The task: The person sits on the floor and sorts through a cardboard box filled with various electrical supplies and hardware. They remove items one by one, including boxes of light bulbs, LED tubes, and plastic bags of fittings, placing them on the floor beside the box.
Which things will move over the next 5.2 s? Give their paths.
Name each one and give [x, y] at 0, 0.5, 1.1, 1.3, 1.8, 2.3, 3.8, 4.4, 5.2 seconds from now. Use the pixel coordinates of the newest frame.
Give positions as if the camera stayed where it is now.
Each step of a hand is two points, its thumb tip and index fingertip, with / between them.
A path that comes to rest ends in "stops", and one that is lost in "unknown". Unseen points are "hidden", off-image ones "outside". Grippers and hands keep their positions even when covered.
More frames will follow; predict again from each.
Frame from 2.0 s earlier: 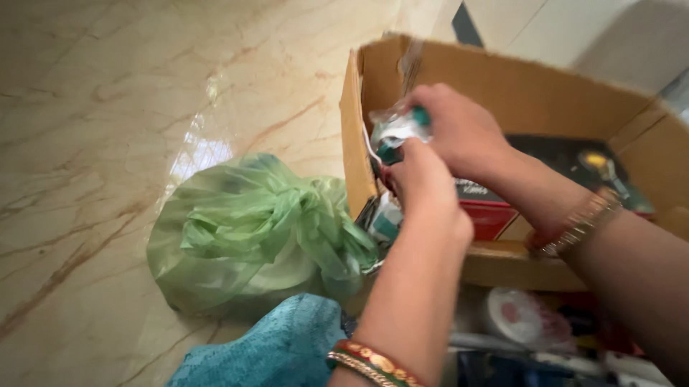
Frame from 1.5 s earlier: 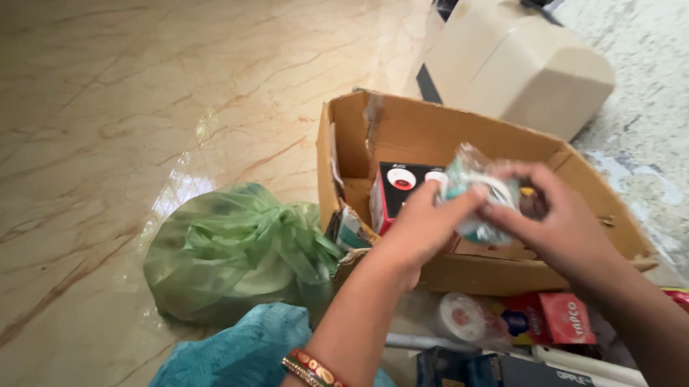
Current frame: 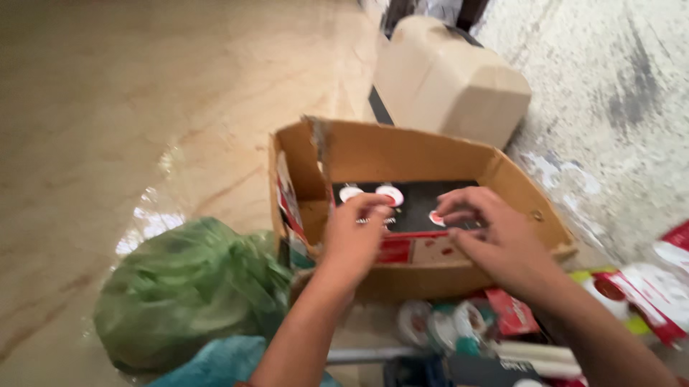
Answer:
grey circuit breaker: hidden hidden hidden hidden hidden hidden hidden [412, 206] [529, 316]
left hand: [386, 208]/[389, 205] [302, 184]/[292, 201] [298, 189]/[321, 198] [299, 192]/[318, 204] [303, 193]/[315, 213] [299, 194]/[311, 214] [296, 195]/[325, 203] [387, 210]/[383, 183] [508, 310]/[508, 280]
right hand: [457, 234]/[444, 213] [343, 239]/[329, 229] [289, 253]/[292, 246] [329, 246]/[298, 234] [295, 227]/[315, 229] [306, 233]/[321, 231] [320, 230]/[323, 232] [423, 196]/[431, 192] [546, 312]/[531, 299]

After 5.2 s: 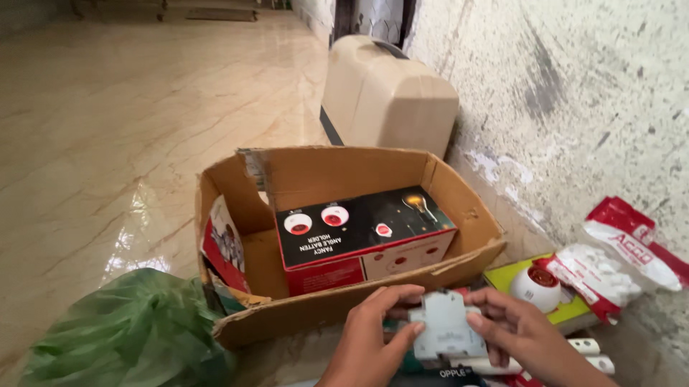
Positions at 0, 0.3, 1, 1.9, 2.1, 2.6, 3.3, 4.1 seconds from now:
grey circuit breaker: [447, 327] [442, 330] [425, 341] hidden hidden hidden hidden hidden
left hand: [420, 327]/[420, 294] [418, 337]/[425, 310] [400, 295]/[407, 281] [314, 288]/[313, 253] [324, 287]/[319, 274] [308, 276]/[295, 248] [257, 253]/[261, 271] [245, 259]/[264, 258]
right hand: [469, 318]/[459, 305] [463, 335]/[457, 319] [439, 322]/[436, 305] [365, 247]/[368, 241] [371, 273]/[365, 266] [358, 293]/[346, 283] [282, 303]/[282, 303] [280, 305]/[283, 304]

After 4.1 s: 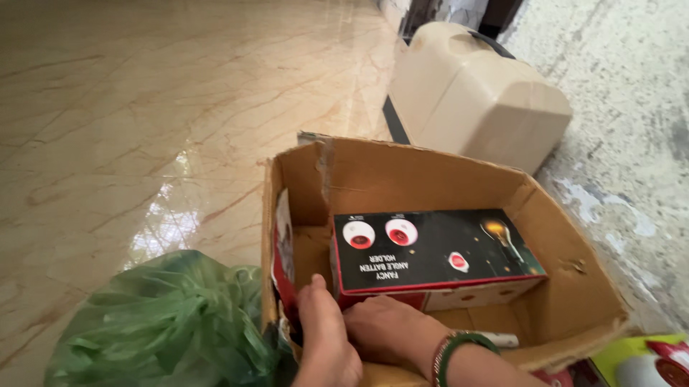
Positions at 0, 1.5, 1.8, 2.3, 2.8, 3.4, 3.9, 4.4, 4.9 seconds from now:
slim grey circuit breaker: hidden hidden hidden hidden hidden [400, 352] [377, 348] [387, 347] [393, 319]
wide white and grey circuit breaker: hidden hidden hidden hidden [346, 312] [328, 288] [326, 284] [329, 288] [351, 268]
left hand: [312, 276]/[331, 276] [330, 276]/[310, 272] [330, 276]/[311, 274] [320, 280]/[305, 272] [309, 285]/[307, 276] [323, 261]/[308, 263] [321, 258]/[300, 258] [321, 260]/[300, 260] [334, 234]/[333, 235]
right hand: [348, 343]/[349, 340] [354, 329]/[358, 324] [352, 329]/[358, 326] [351, 338]/[354, 333] [354, 328]/[355, 310] [345, 303]/[363, 297] [386, 354]/[382, 332] [393, 341]/[386, 327] [402, 312]/[384, 281]

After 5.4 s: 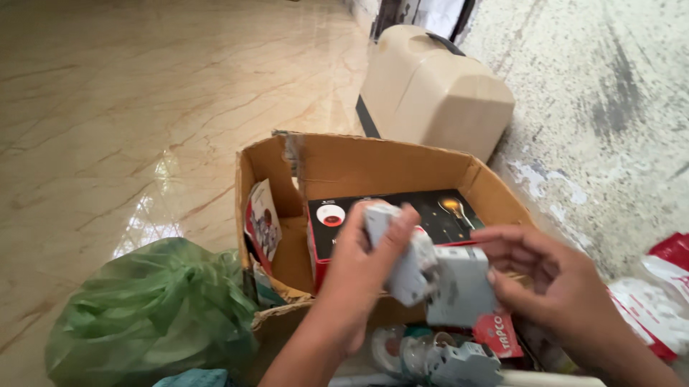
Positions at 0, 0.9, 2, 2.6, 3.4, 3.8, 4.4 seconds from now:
slim grey circuit breaker: [461, 285] [527, 352] [533, 369] stops
wide white and grey circuit breaker: [401, 253] [467, 313] [500, 330] [495, 342] [490, 353] [487, 345] [501, 313]
left hand: [405, 216]/[403, 218] [496, 311]/[468, 287] [490, 318]/[488, 298] [466, 342]/[465, 322] [459, 348]/[464, 323] [458, 336]/[464, 313] [466, 318]/[478, 294]
right hand: [492, 276]/[478, 240] [504, 367]/[488, 331] [518, 330]/[507, 308] [510, 350]/[499, 317] [514, 368]/[512, 339] [514, 361]/[522, 341] [524, 339]/[521, 297]

